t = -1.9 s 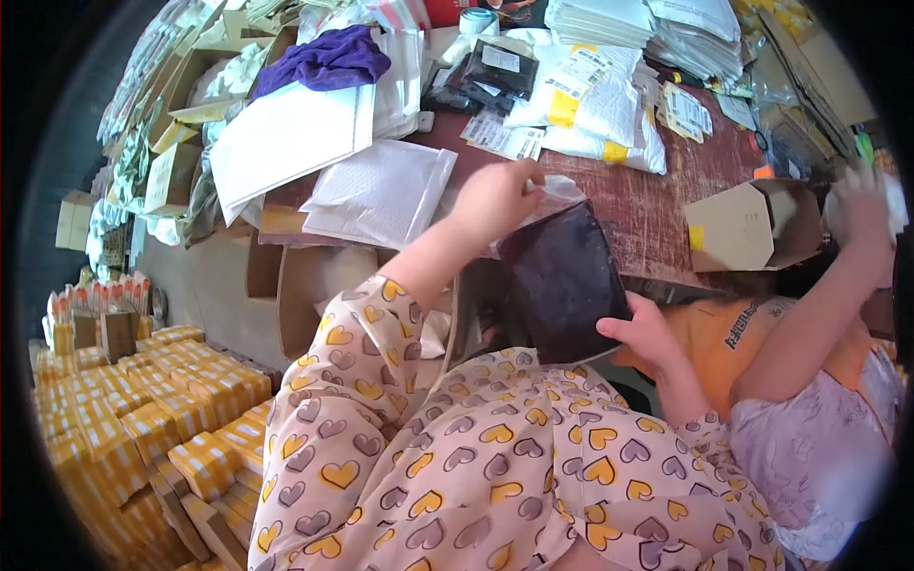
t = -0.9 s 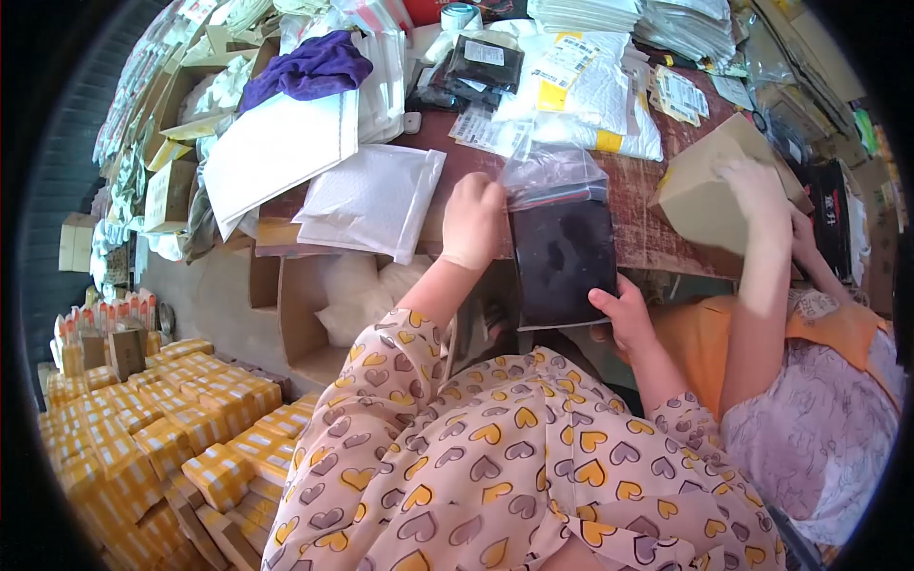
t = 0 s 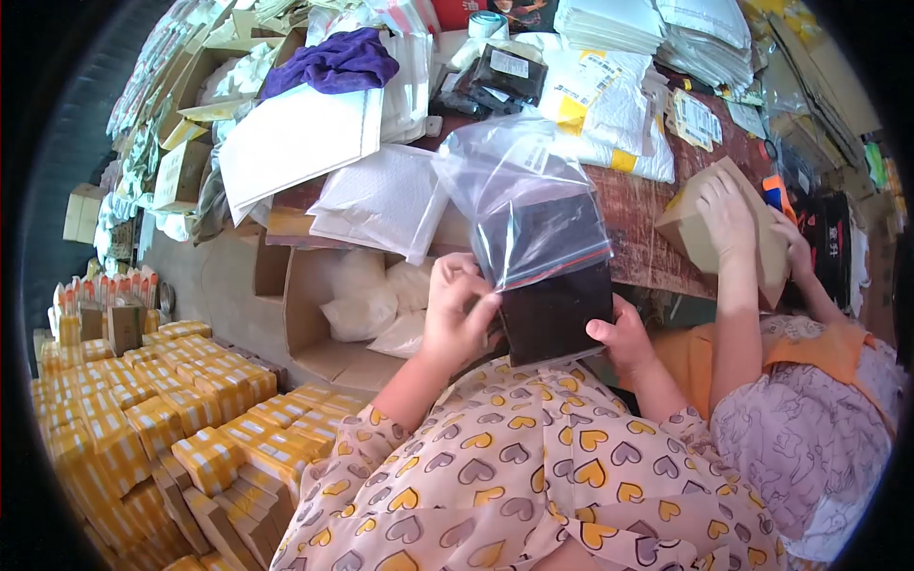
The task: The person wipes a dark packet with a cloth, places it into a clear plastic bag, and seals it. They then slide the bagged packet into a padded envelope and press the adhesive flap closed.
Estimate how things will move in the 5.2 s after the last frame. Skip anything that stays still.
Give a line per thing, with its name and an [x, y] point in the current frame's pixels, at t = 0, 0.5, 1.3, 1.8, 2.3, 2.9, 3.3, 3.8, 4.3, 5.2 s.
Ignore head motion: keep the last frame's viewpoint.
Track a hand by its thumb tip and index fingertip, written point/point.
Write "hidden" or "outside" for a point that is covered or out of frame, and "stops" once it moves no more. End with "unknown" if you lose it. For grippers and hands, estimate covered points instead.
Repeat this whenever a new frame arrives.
large flat dark packet: [550, 283] [504, 305] [521, 250] [529, 208] [537, 229] [548, 229] [546, 217] [530, 226] stops
clear plastic zip bag: [521, 203] [486, 243] [522, 253] [536, 223] [545, 245] [560, 236] [552, 217] [534, 218] [533, 223] [540, 222]
left hand: [487, 286]/[480, 283] [479, 322]/[490, 292] [452, 242]/[467, 250] [491, 281]/[500, 291] [520, 306]/[521, 312] [547, 248]/[552, 206] [532, 232]/[527, 182] [514, 251]/[492, 204] [512, 216]/[513, 180] [565, 154]/[562, 157]
right hand: [587, 325]/[579, 298] [600, 269]/[577, 285] [596, 237]/[588, 254] [598, 254]/[594, 256] [573, 300]/[567, 303] [616, 247]/[610, 245] [596, 209]/[591, 211] [565, 177]/[568, 175] [571, 188]/[573, 193] [573, 156]/[571, 159]

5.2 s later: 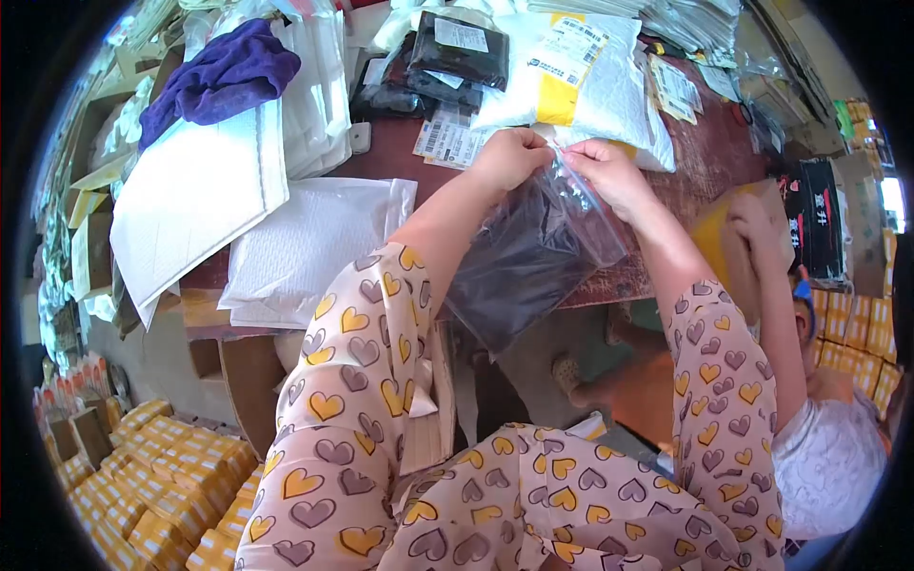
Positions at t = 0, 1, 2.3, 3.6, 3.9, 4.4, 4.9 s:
large flat dark packet: [517, 264] [520, 267] [528, 262] [520, 244] [512, 252] [508, 248] [516, 248]
left hand: [554, 155]/[549, 158] [552, 150]/[552, 157] [536, 143]/[535, 144] [512, 339]/[512, 358] [470, 329]/[477, 337] [480, 332]/[469, 308] [488, 287]/[478, 235]
right hand: [564, 156]/[559, 159] [569, 156]/[566, 158] [643, 265]/[645, 255] [581, 310]/[587, 317] [644, 280]/[643, 284] [570, 215]/[575, 191] outside

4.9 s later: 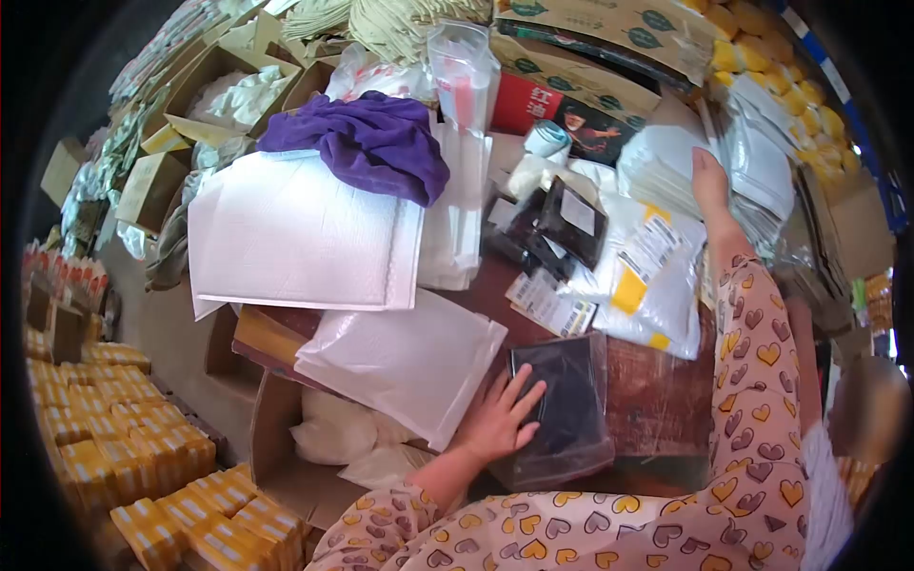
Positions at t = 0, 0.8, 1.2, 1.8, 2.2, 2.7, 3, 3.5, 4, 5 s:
large flat dark packet: [557, 397] [557, 397] [577, 417] [610, 451] [634, 475] outside outside outside outside outside
clear plastic zip bag: [560, 407] [560, 407] [575, 424] [599, 451] [617, 472] outside [570, 558] [544, 561] outside outside
white padded envelope: [664, 157] [734, 258] [561, 475] [541, 403] [543, 419] [605, 458] [622, 434] [555, 493] [508, 480] outside
left hand: [534, 425]/[541, 385] [534, 428]/[538, 392] [522, 525]/[547, 507] [507, 454]/[528, 442] [489, 430]/[520, 408] [574, 467]/[607, 445] [529, 520]/[578, 505] [487, 567]/[498, 569] outside/[500, 542] outside/[505, 561]
right hand: [687, 160]/[693, 149] [758, 344]/[764, 300] [546, 538]/[538, 528] [556, 407]/[548, 406] [622, 511]/[623, 478] outside/[587, 561] outside/[600, 543] outside/[567, 544] [597, 556]/[588, 518] outside

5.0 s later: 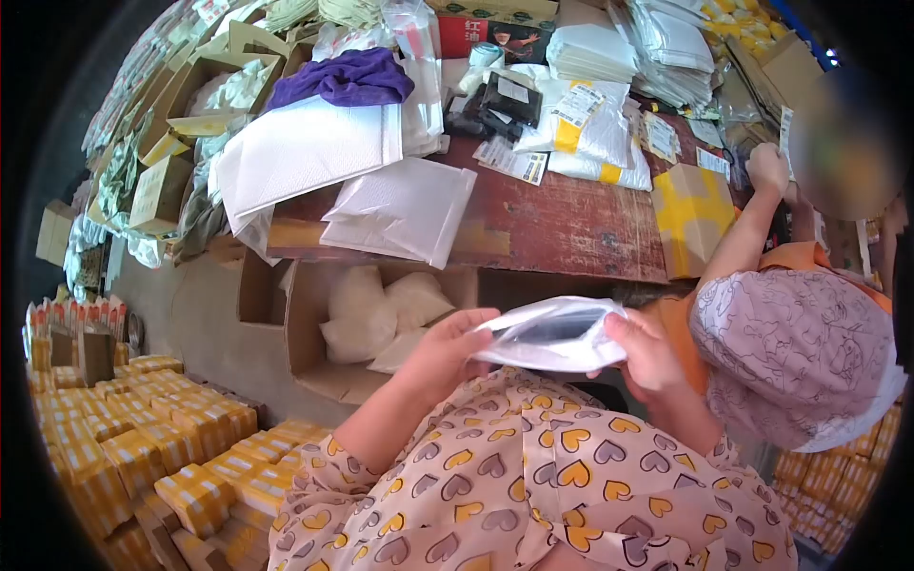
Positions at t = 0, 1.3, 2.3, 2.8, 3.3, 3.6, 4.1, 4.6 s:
white padded envelope: [551, 337] [555, 247] [552, 234] stops
thin adhesive backing strip: hidden [553, 315] [549, 294] [547, 300] [546, 300] [535, 325] [535, 376] hidden
left hand: [489, 325]/[501, 319] [518, 301]/[507, 287] [515, 272]/[517, 265] [513, 283]/[499, 285] [507, 283]/[508, 282] [516, 310]/[519, 314] [499, 320]/[491, 304] [496, 289]/[497, 283]
right hand: [614, 307]/[591, 316] [559, 319]/[559, 308] [542, 302]/[546, 278] [583, 305]/[581, 304] [591, 307]/[590, 302] [549, 353]/[548, 354] [548, 356]/[550, 352] [508, 290]/[510, 292]

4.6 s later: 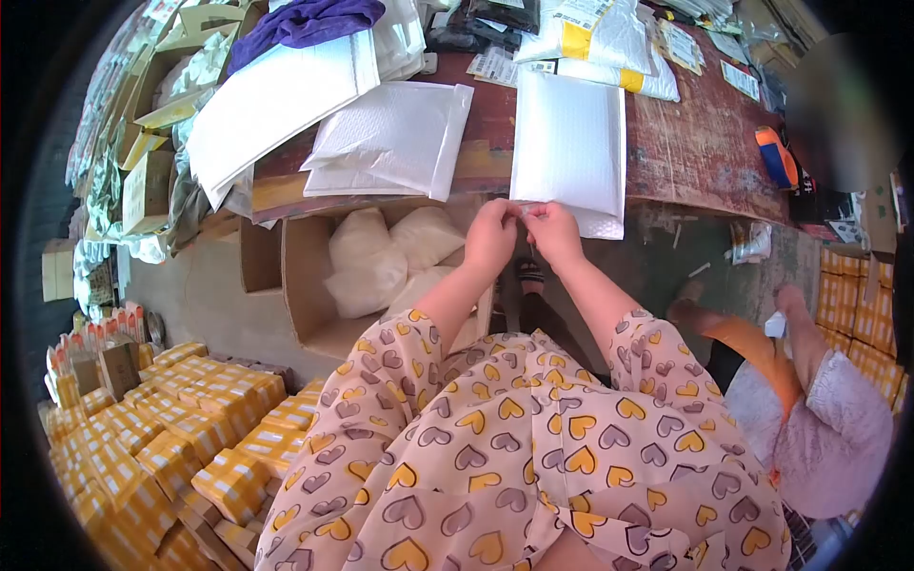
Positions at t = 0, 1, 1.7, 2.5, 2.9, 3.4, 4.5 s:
white padded envelope: [570, 153] [571, 146] [574, 138] [572, 135] [569, 139] [557, 132] [459, 89]
left hand: [511, 218]/[512, 211] [524, 225]/[531, 213] [530, 187]/[527, 187] [513, 173]/[505, 156] [534, 222]/[539, 168] [499, 217]/[480, 197] [374, 189]/[364, 197]
right hand: [526, 218]/[529, 220] [612, 222]/[616, 219] [624, 202]/[626, 200] [639, 178]/[647, 171] [607, 155]/[608, 152] [534, 187]/[519, 148] [487, 76]/[465, 70]

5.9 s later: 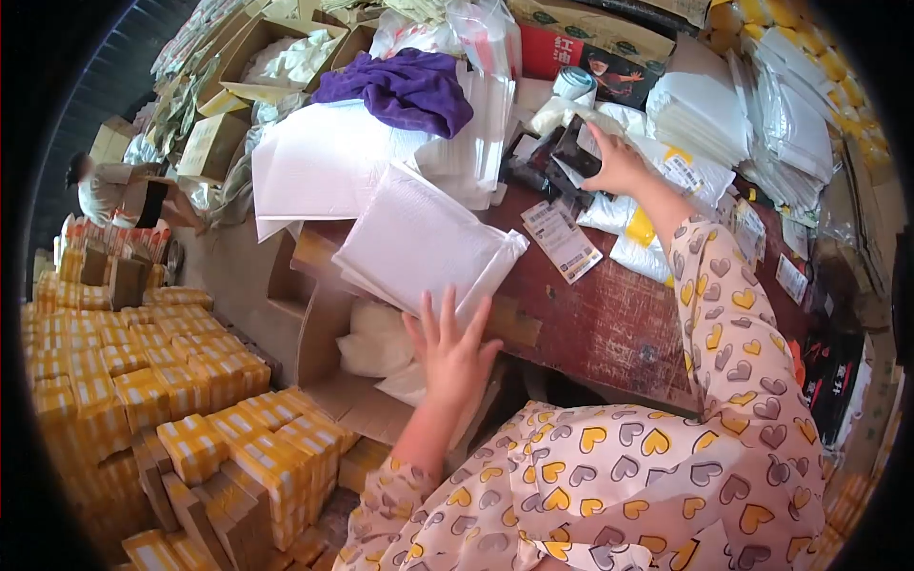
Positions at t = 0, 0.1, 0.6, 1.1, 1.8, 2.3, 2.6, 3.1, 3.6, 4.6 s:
white padded envelope: [426, 246] [427, 241] [409, 238] stops
small dark packet with white label: [578, 148] [584, 142] [618, 311] [506, 369] [409, 397] [488, 365] [603, 415] [583, 469] [537, 558] [653, 460]
purple cloth: [400, 89] [400, 89] [400, 89] [400, 89] [414, 47] [778, 405] [654, 450] [653, 527] [767, 410] [646, 468]
left hand: [477, 337]/[469, 295] [464, 315]/[475, 273] [528, 342]/[517, 292] [478, 368]/[506, 343] [371, 411]/[407, 367] [461, 388]/[477, 352] [624, 429]/[640, 403] [558, 552]/[625, 510] outside/[476, 561] [660, 506]/[646, 468]
right hand: [585, 182]/[592, 122] [585, 170]/[594, 121] [622, 326]/[613, 290] [559, 214]/[563, 167] [447, 5]/outside [869, 415]/[878, 346] [634, 500]/[668, 471] outside [805, 449]/[824, 406] [646, 495]/[661, 448]

